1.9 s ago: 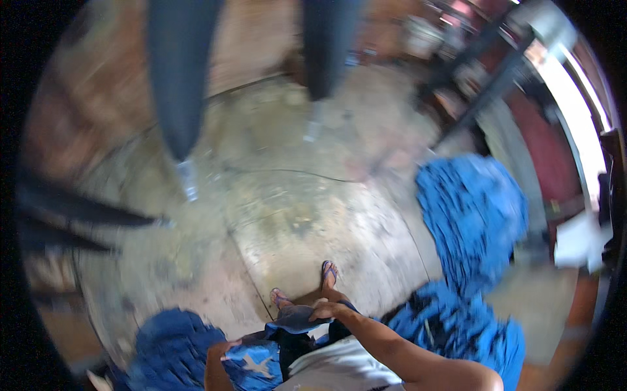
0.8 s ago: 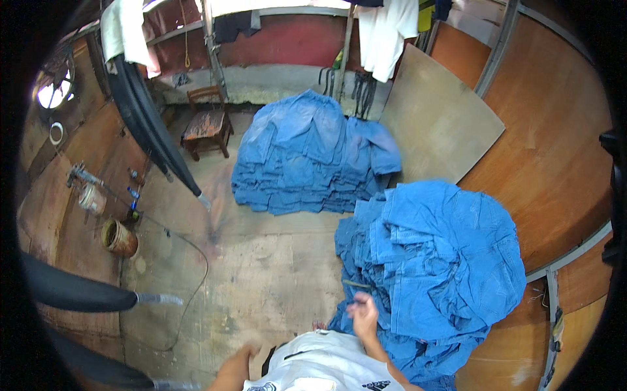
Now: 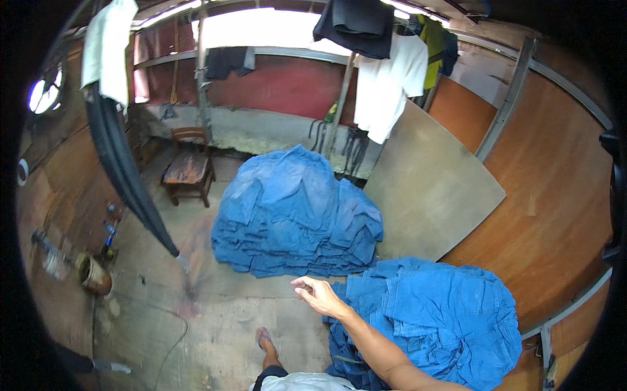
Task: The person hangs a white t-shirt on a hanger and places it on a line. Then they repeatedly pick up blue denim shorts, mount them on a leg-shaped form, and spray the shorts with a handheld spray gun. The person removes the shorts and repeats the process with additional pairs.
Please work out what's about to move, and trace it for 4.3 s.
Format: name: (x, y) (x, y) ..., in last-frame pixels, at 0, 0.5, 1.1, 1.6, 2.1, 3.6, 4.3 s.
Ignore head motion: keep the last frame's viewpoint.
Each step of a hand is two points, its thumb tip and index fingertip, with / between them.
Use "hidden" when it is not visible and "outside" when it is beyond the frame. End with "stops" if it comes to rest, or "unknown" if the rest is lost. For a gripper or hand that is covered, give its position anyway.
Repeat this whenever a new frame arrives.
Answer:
white t-shirt on green hanger: (387, 86) (387, 86) (387, 86) (396, 93) (400, 87) (328, 106) (277, 91)
left hand: (247, 373)/(249, 375) (233, 286)/(233, 290) (275, 247)/(276, 250) (267, 256)/(268, 259) (268, 257)/(269, 261) (291, 196)/(293, 195) (249, 186)/(247, 184)
right hand: (299, 289)/(296, 283) (362, 192)/(361, 189) (417, 80)/(418, 78) (423, 49)/(428, 47) (424, 40)/(427, 39) (383, 52)/(377, 53) (300, 35)/(293, 38)

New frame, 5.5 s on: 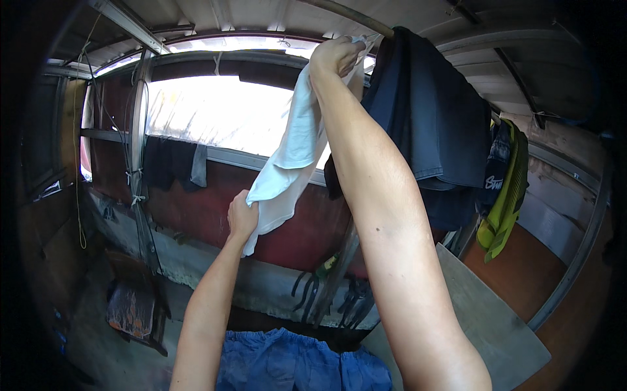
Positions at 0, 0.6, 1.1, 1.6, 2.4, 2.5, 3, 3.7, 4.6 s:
white t-shirt on green hanger: (294, 156) (310, 170) (309, 157) (308, 150) (308, 150) (308, 150) (308, 157) (311, 167) (309, 167)
left hand: (254, 198)/(252, 197) (274, 169)/(270, 164) (276, 155)/(272, 149) (276, 148)/(273, 141) (276, 149)/(273, 142) (276, 149)/(273, 142) (274, 157)/(271, 150) (277, 165)/(275, 159) (271, 170)/(268, 165)
right hand: (347, 40)/(356, 45) (367, 27)/(366, 29) (371, 20)/(373, 24) (374, 22)/(373, 22) (384, 25)/(379, 16) (387, 27)/(383, 16) (358, 24)/(364, 28) (355, 16)/(375, 15) (361, 9)/(384, 18)

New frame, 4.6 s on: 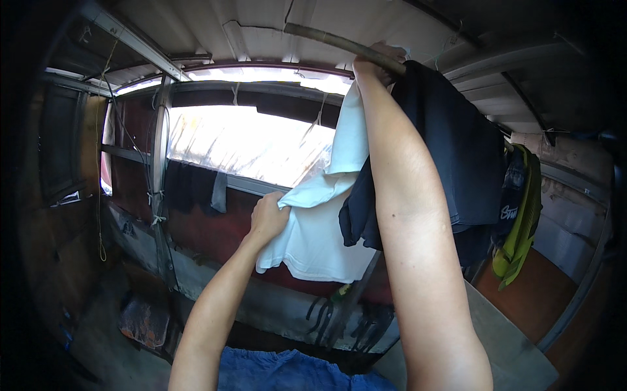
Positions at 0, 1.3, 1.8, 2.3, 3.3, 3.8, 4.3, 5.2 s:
white t-shirt on green hanger: (323, 203) (326, 212) (325, 215) (326, 217) (249, 287) (165, 311) (220, 373) outside
left hand: (287, 205)/(285, 199) (290, 210)/(288, 206) (293, 215)/(291, 212) (290, 219)/(288, 218) (245, 181)/(257, 184) (126, 178)/(130, 184) (107, 219)/(112, 215) (129, 390)/(141, 382)
right hand: (368, 43)/(391, 50) (367, 48)/(397, 47) (365, 50)/(394, 49) (366, 54)/(385, 54) outside outside outside outside

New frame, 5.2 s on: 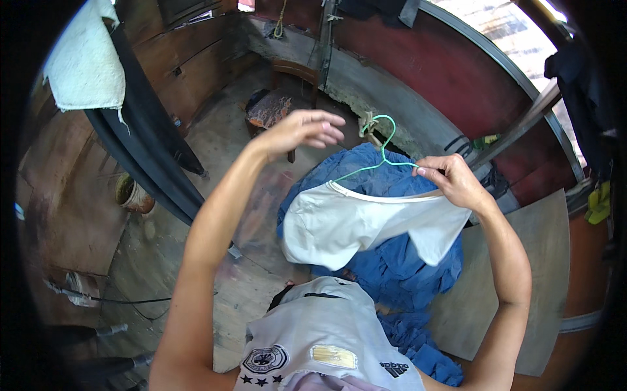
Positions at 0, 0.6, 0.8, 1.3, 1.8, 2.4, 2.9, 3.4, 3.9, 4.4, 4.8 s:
white t-shirt on green hanger: (367, 223) (399, 219) (402, 221) (396, 220) (408, 127) (429, 93) (446, 111) (468, 105) (489, 40) (494, 43) (507, 57)
left hand: (332, 124)/(343, 122) (248, 207)/(244, 192) (292, 213)/(284, 186) (362, 157)/(356, 154) (409, 42)/(402, 44) (400, 37)/(402, 40) (455, 34)/(451, 44) (480, 82)/(477, 83) (418, 100)/(420, 101) (354, 132)/(355, 132) (378, 129)/(380, 129)
right hand: (421, 171)/(416, 170) (438, 175)/(430, 173) (429, 192)/(422, 188) (465, 176)/(459, 173) (503, 132)/(496, 141) (538, 142)/(540, 147) (566, 144)/(561, 149) (518, 74)/(511, 70) (507, 19)/(517, 30) (524, 15)/(523, 20) (535, 5)/(543, 16)

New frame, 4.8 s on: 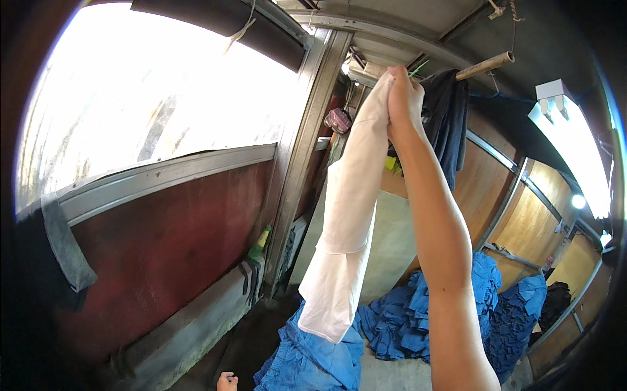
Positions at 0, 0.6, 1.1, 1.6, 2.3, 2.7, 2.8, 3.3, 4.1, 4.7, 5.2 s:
white t-shirt on green hanger: (351, 200) (345, 145) (343, 135) (367, 126) (360, 137) (352, 137) (355, 131) (375, 127) (383, 132) (402, 157) (384, 161)
left hand: (236, 377)/(232, 373) (227, 389)/(222, 386) (231, 388)/(225, 386) (234, 390)/(227, 387) (248, 376)/(239, 369) (329, 286)/(289, 256) (322, 266)/(309, 251) (293, 226)/(293, 221) (298, 227)/(297, 221) (318, 256)/(311, 255) (331, 264)/(325, 261)
right hand: (393, 68)/(383, 75) outside/(382, 8) outside outside/(397, 2) (385, 4)/(391, 16) (406, 2)/(403, 12) (419, 2)/(414, 12) (446, 0)/(438, 5) (459, 3)/(450, 8) (467, 17)/(460, 25) (475, 72)/(482, 75)

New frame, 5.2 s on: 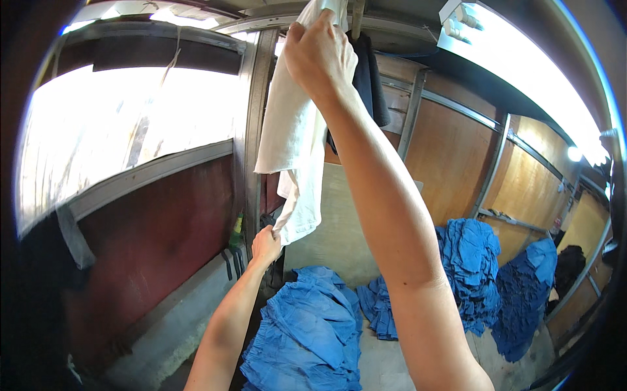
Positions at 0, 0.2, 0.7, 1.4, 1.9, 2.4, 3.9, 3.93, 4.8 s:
white t-shirt on green hanger: (294, 132) (291, 130) (281, 136) (284, 155) (304, 122) (313, 162) stops
left hand: (276, 234)/(274, 233) (280, 236)/(275, 231) (281, 243)/(271, 237) (288, 256)/(278, 250) (287, 266)/(276, 262) (279, 344)/(266, 339) outside outside (388, 332)/(382, 336)
right hand: (294, 26)/(326, 24) (294, 29)/(318, 26) (292, 34)/(308, 21) (318, 55)/(329, 29) (354, 16)/outside (434, 274)/(435, 263) outside (459, 388)/(458, 390) (490, 245)/(488, 242)

